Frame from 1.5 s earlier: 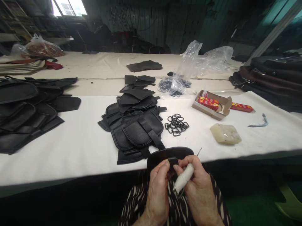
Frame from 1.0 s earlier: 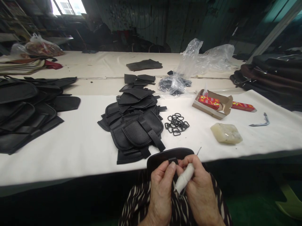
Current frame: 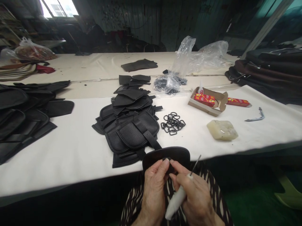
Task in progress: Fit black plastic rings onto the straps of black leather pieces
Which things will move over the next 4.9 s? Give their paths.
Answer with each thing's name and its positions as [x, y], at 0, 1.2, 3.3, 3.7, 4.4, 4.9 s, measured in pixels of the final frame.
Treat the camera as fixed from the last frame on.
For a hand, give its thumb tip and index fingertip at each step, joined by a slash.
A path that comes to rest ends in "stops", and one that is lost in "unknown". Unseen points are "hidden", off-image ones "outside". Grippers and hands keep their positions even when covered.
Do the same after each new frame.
awl with white wrapped handle: [179, 196] [178, 196] [259, 142] [273, 156] [222, 164] [216, 163]
black leather piece with strap: [166, 159] [168, 157] hidden hidden [175, 153] [175, 152]
right hand: [178, 179]/[173, 179] [176, 181]/[172, 186] [241, 129]/[241, 139] [249, 140]/[244, 149] [206, 152]/[204, 164] [199, 153]/[198, 163]

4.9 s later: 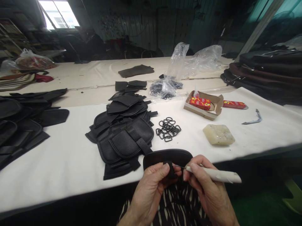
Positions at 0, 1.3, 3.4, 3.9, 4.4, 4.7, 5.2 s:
awl with white wrapped handle: [210, 174] [195, 210] hidden hidden [217, 194] [185, 156] [166, 145]
black leather piece with strap: [168, 162] [164, 167] hidden hidden hidden hidden hidden
black leather piece with strap: [132, 138] [132, 138] [132, 138] [132, 138] [133, 140] [125, 147] [153, 171]
left hand: [170, 165]/[177, 168] [167, 169]/[174, 174] outside [102, 146]/[107, 143] [139, 148]/[143, 153] [137, 139]/[138, 141] [151, 151]/[151, 154]
right hand: [193, 163]/[192, 174] [179, 195]/[174, 185] unknown

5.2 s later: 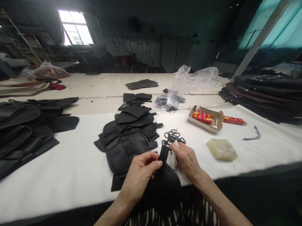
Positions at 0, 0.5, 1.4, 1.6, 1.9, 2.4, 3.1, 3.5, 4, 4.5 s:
awl with white wrapped handle: [174, 157] [194, 158] [198, 162] [198, 164] [194, 168] [198, 183] [198, 179] [189, 214] [189, 218] [188, 205]
black leather piece with strap: [163, 182] [166, 186] [166, 185] [165, 184] [164, 185] [171, 190] [175, 185] [170, 177] [167, 177] [168, 181]
black plastic D-ring: hidden [182, 152] [182, 163] [182, 171] [179, 176] [173, 174] [171, 182] [170, 187] [172, 193] hidden
left hand: [162, 161]/[162, 164] [168, 164]/[169, 165] [171, 170]/[176, 170] [169, 172]/[176, 173] [171, 176]/[176, 178] [173, 169]/[173, 173] [170, 175]/[166, 174] [166, 172]/[176, 184] [168, 177]/[176, 183] [167, 186]/[175, 186]
right hand: [176, 151]/[171, 153] [183, 150]/[185, 151] [183, 161]/[187, 161] [182, 168]/[187, 166] [180, 170]/[185, 169] [179, 173]/[184, 170] [183, 167]/[189, 168] [180, 205]/[171, 212] [180, 199]/[176, 202] [175, 189]/[178, 194]

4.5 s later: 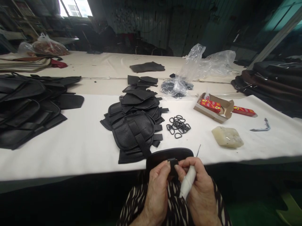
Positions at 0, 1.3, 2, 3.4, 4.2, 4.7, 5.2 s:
awl with white wrapped handle: [189, 180] [185, 178] [180, 192] [297, 171] [267, 150] [267, 170] [233, 169]
black leather piece with strap: [170, 159] [170, 160] [171, 159] [189, 149] stops
left hand: [170, 163]/[177, 164] [174, 163]/[177, 174] [170, 161]/[173, 170] [183, 151]/[184, 151] unknown
right hand: [178, 165]/[180, 170] [177, 166]/[179, 170] [179, 178]/[173, 176] [270, 150]/[267, 162] [253, 137]/[252, 147] [247, 153]/[245, 164] [217, 154]/[214, 165]

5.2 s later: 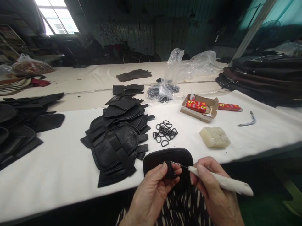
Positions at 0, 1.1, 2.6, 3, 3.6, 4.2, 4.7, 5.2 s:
awl with white wrapped handle: [216, 180] hidden hidden [194, 188] [166, 157] [170, 150] [170, 158] [166, 165]
black leather piece with strap: [168, 162] [170, 162] outside [33, 106] [72, 108] stops
black leather piece with strap: [115, 147] [115, 147] [115, 147] [115, 150] [123, 181] [158, 183] stops
left hand: [167, 164]/[174, 166] [163, 161]/[170, 166] [6, 101]/[27, 97] [115, 171]/[130, 168] [127, 158]/[116, 166] [156, 157]/[153, 161] [157, 157]/[156, 161] [156, 157]/[161, 161]

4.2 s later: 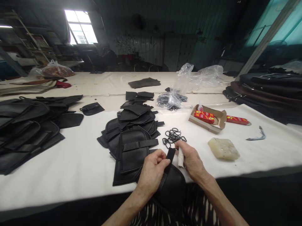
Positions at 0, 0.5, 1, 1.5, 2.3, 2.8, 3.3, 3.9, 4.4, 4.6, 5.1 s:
awl with white wrapped handle: [181, 156] [183, 163] [179, 168] [178, 169] [185, 178] [182, 171] [183, 184] [185, 203] [182, 199] [181, 199] [180, 200]
black leather piece with strap: [169, 186] [170, 187] [170, 188] [170, 188] [170, 186] [169, 183] [164, 167] [166, 171] [165, 176] stops
black plastic D-ring: hidden [177, 150] [172, 152] [171, 154] [170, 162] [169, 160] [165, 171] hidden hidden hidden hidden
left hand: [169, 160]/[166, 164] [169, 160]/[169, 165] [169, 161]/[173, 165] [168, 160]/[171, 167] [167, 162]/[171, 160] [167, 162]/[169, 157] [164, 159]/[170, 171] [172, 174]/[176, 179] [164, 181]/[167, 178] [163, 185]/[165, 183] [171, 178]/[175, 189]
right hand: [179, 153]/[176, 152] [181, 154]/[176, 155] [175, 156]/[172, 157] [174, 161]/[169, 159] [175, 164]/[173, 163] [174, 159]/[177, 161] unknown

